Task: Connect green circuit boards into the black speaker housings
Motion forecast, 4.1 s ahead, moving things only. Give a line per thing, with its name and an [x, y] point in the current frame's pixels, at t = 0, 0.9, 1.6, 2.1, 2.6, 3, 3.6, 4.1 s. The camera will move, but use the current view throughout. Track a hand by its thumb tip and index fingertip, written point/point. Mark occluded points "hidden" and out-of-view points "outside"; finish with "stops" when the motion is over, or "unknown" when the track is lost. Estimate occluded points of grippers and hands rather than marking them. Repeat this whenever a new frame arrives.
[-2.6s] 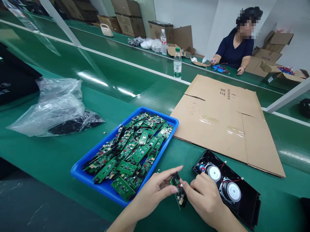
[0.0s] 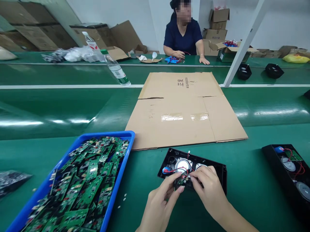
green circuit board: [182, 180] [182, 183] [179, 183] [179, 181] [179, 177] [179, 181] [170, 179] [174, 176]
left hand: [181, 184]/[183, 175] [178, 193]/[188, 182] [179, 187]/[185, 178] [181, 186]/[186, 176] [175, 182]/[181, 169] [176, 185]/[184, 174] [171, 185]/[175, 173] [173, 180]/[176, 170]
right hand: [194, 175]/[189, 179] [193, 176]/[185, 172] [190, 176]/[185, 175] [188, 174]/[186, 178] [188, 177]/[183, 172] [188, 175]/[186, 175] [188, 163]/[184, 161] [203, 171]/[205, 168]

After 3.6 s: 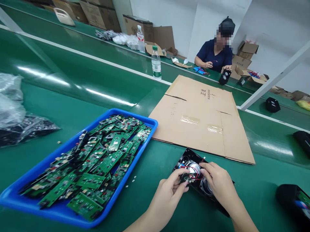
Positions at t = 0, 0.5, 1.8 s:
green circuit board: [187, 177] [189, 176] [197, 184]
left hand: [188, 183]/[192, 174] [189, 179]/[191, 171] [194, 185]/[203, 183]
right hand: [201, 169]/[196, 166] [215, 181]/[214, 179] [205, 187]/[199, 177]

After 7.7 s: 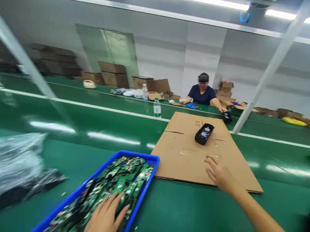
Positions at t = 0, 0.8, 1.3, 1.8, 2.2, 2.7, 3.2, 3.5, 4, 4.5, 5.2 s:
green circuit board: hidden hidden [125, 216] [148, 213] [154, 214] outside outside [158, 231] outside outside outside
black speaker housing: [204, 133] [202, 140] [197, 163] [213, 204] [216, 218] stops
right hand: [211, 171]/[205, 166] [196, 154]/[199, 153] [212, 158]/[204, 160] [206, 209]/[210, 220] outside [171, 224]/[166, 229] [170, 227]/outside [170, 230]/outside outside outside [219, 220]/[214, 211]

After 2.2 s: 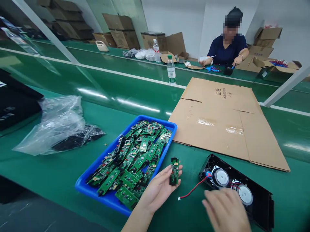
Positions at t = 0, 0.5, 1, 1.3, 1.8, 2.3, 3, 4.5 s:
green circuit board: [174, 171] [177, 191] [179, 190] [179, 188] [179, 191] [183, 197] [217, 203] [226, 186]
left hand: [173, 170]/[177, 164] [182, 196]/[188, 180] [184, 196]/[182, 183] [182, 193]/[186, 178] [181, 198]/[186, 188] [187, 202]/[190, 198] [221, 208]/[215, 193] [227, 189]/[227, 181]
right hand: [208, 197]/[203, 194] [191, 187]/[186, 188] [190, 189]/[184, 193] [190, 191]/[184, 194] [189, 195]/[183, 197] [190, 197]/[184, 199] [238, 190]/[232, 180] [236, 194]/[229, 201]

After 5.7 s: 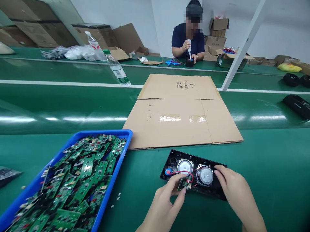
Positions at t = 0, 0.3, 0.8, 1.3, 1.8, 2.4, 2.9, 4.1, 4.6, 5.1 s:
green circuit board: [185, 183] [183, 183] [184, 183] [183, 183] [183, 182] [181, 189] hidden [181, 186] stops
black speaker housing: [195, 173] [194, 173] [195, 172] [196, 172] [196, 173] [193, 180] [193, 181] [197, 175] stops
left hand: [185, 187]/[190, 178] [183, 187]/[188, 178] [181, 188]/[187, 178] [181, 188]/[187, 179] [181, 188]/[187, 179] [179, 193]/[186, 183] unknown
right hand: [217, 170]/[214, 169] [205, 174]/[197, 170] [200, 169]/[195, 169] [199, 169]/[193, 164] [201, 165]/[198, 169] [222, 176]/[215, 177] [215, 174]/[212, 180] [212, 164]/[212, 170] [214, 161]/[211, 165] [216, 160]/[203, 156]

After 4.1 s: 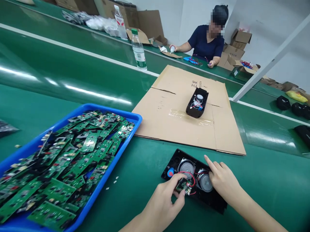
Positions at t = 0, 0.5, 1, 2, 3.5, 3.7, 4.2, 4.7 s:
green circuit board: [185, 186] [185, 184] [185, 185] [182, 190] [186, 170] [187, 169] [189, 168] [188, 175]
left hand: [182, 190]/[190, 181] [183, 188]/[191, 180] [182, 188]/[190, 179] [179, 193]/[187, 185] [185, 175]/[188, 173] [186, 174]/[189, 175] [189, 173]/[191, 173] [186, 178]/[193, 175]
right hand: [213, 172]/[212, 177] [217, 169]/[212, 172] [217, 168]/[205, 161] [221, 178]/[217, 179] [196, 174]/[191, 179] [197, 177]/[189, 179] [197, 180]/[190, 183] [192, 177]/[193, 184]

